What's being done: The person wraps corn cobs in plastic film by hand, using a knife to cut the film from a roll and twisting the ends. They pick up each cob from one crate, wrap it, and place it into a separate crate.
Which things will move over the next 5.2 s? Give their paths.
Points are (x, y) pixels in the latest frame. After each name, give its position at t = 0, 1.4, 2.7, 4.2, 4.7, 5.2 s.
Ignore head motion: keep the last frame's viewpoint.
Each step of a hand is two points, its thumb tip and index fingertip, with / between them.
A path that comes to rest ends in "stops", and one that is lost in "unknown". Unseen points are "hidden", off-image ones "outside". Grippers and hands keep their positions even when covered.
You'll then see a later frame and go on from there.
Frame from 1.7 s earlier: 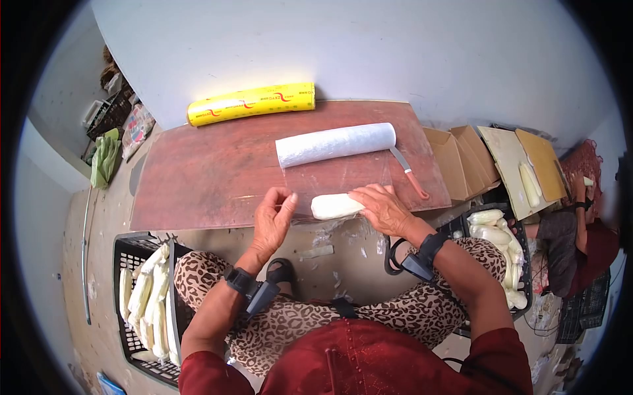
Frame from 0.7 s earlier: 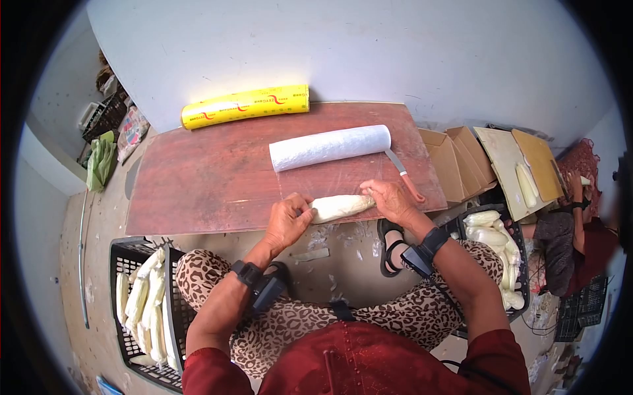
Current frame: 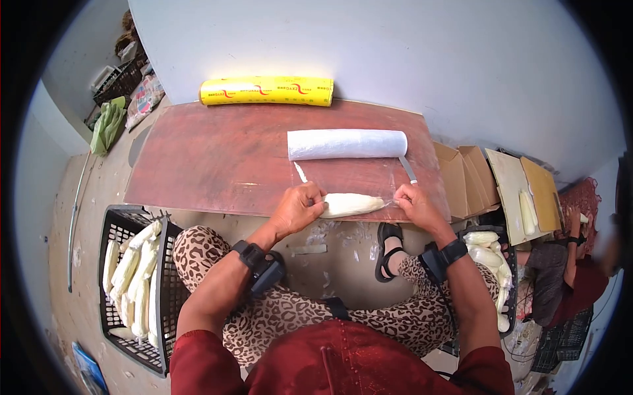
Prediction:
left hand: (323, 204)/(316, 209) (324, 198)/(316, 201) (350, 231)/(360, 211) (344, 212)/(340, 186) (340, 211)/(333, 186) (327, 218)/(319, 192)
right hand: (396, 200)/(398, 200) (352, 219)/(346, 193) (354, 211)/(350, 196) (419, 187)/(416, 177) (362, 206)/(359, 191) (358, 210)/(352, 197)

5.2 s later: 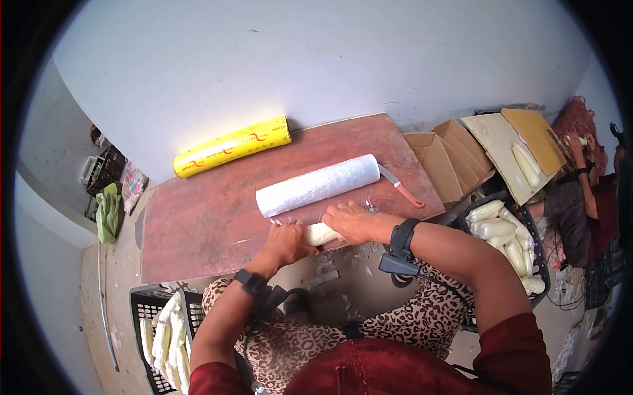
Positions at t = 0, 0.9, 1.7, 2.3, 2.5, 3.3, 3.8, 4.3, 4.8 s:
white roll of plastic film: (318, 185) (318, 185) (313, 180) (309, 168) (309, 171) (311, 177) stops
left hand: (314, 252)/(301, 230) (324, 251)/(320, 220) (328, 242)/(318, 221) (328, 245)/(318, 225) (327, 245)/(317, 225) (312, 250)/(304, 226) (297, 253)/(290, 236) (277, 251)/(276, 244) (295, 244)/(298, 221)
right hand: (341, 236)/(331, 225) (340, 236)/(329, 223) (318, 198)/(309, 191) (311, 186)/(300, 165) (313, 194)/(301, 174) (337, 241)/(328, 222) (344, 243)/(340, 224) (378, 230)/(371, 216) (336, 244)/(328, 221)

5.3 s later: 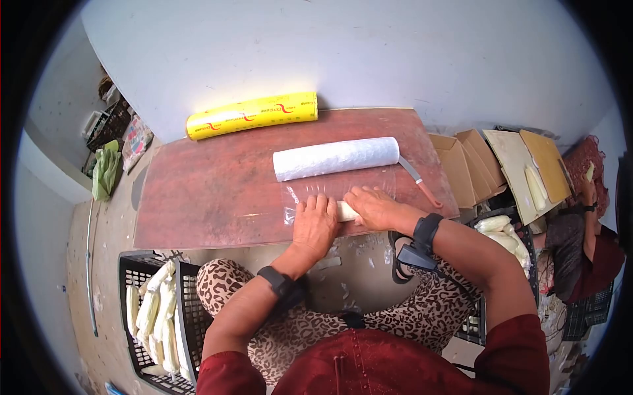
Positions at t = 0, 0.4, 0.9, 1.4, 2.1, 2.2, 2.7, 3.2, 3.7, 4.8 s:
knife with red handle: (419, 182) (419, 182) (419, 182) (419, 182) (438, 171) (447, 156) (340, 188) (338, 193) (331, 194) (371, 193)
left hand: (336, 226)/(330, 201) (328, 229)/(316, 206) (349, 240)/(344, 199) (348, 242)/(343, 203) (340, 242)/(339, 205) (340, 241)/(338, 205) (338, 240)/(339, 204) (334, 227)/(331, 197) (276, 209)/(278, 217) (281, 213)/(281, 219)
right hand: (357, 222)/(352, 204) (357, 224)/(350, 207) (360, 223)/(352, 206) (424, 191)/(435, 193) (438, 178)/(442, 178) (443, 167)/(446, 170) (347, 191)/(347, 187) (345, 197)/(347, 194) (341, 197)/(344, 197) (381, 197)/(381, 195)

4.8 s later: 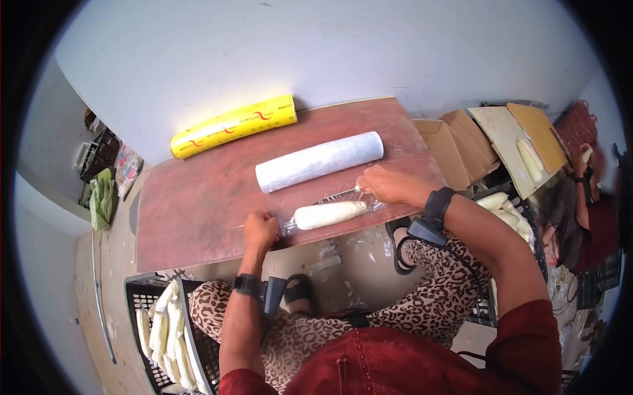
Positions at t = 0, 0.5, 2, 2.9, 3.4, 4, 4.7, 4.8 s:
husked white corn cob: (329, 213) (327, 214) (332, 208) (331, 227) (342, 294) (308, 231) (290, 225) (300, 216)
knife with red handle: (357, 189) (448, 171) (419, 181) stops
left hand: (271, 221)/(272, 226) (266, 221)/(265, 223) (341, 225)/(325, 203) (341, 240)/(327, 220) (360, 297)/(344, 282) (298, 244)/(317, 227) (286, 225)/(317, 222) (312, 226)/(320, 214)
right hand: (369, 191)/(368, 189) (456, 174)/(455, 172) (333, 190)/(330, 172) (321, 170)/(311, 146) (321, 170)/(311, 144) (338, 135)/(340, 125) (286, 192)/(271, 191) (291, 187)/(279, 185)

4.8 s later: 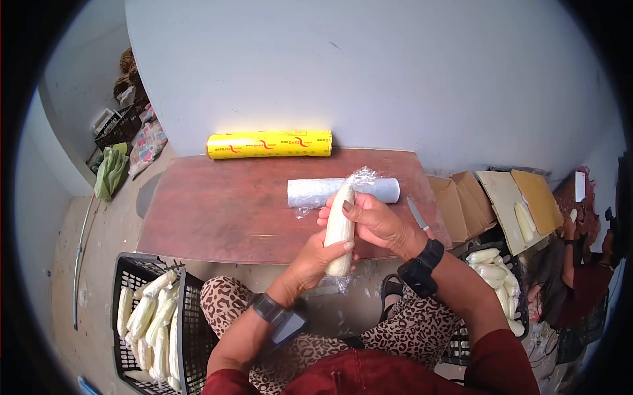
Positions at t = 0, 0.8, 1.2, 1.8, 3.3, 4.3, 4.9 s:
husked white corn cob: (340, 231) (366, 229) (365, 231) (357, 239) (362, 236) (370, 243) (362, 241)
left hand: (349, 240)/(351, 235) (371, 243)/(372, 241) (370, 249)/(370, 241) (364, 256)/(364, 247) (361, 264)/(352, 250) (362, 253)/(371, 245) (367, 256)/(362, 240)
right hand: (345, 205)/(328, 203) (378, 184)/(372, 184) (396, 171)/(391, 170) (417, 159)/(413, 160) (384, 199)/(383, 191) (390, 186)/(388, 191) (385, 188)/(385, 192)

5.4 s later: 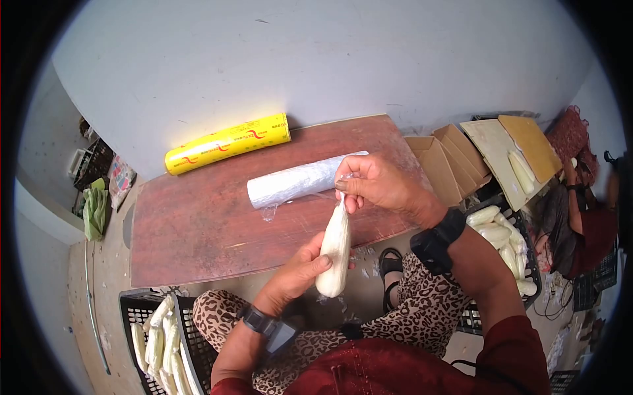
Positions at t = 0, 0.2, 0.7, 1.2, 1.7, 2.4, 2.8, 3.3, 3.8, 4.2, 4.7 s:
husked white corn cob: (334, 250) (332, 253) (339, 255) (331, 253) (328, 258) (326, 262) (324, 275) (324, 297) stops
left hand: (333, 259)/(346, 237) (346, 268)/(344, 241) (338, 262)/(347, 239) (334, 250)/(340, 237) (330, 252)/(343, 237) (327, 244)/(342, 240) (325, 238)/(336, 249) (324, 258)/(332, 268) stops
right hand: (337, 185)/(339, 189) (334, 190)/(336, 195) (334, 189)/(336, 194) (332, 190)/(335, 193) (330, 192)/(334, 196) (329, 200)/(332, 201) (325, 225)/(329, 226) (321, 247)/(325, 244) (325, 238)/(331, 232) (395, 198)/(405, 186) (412, 209)/(420, 209)

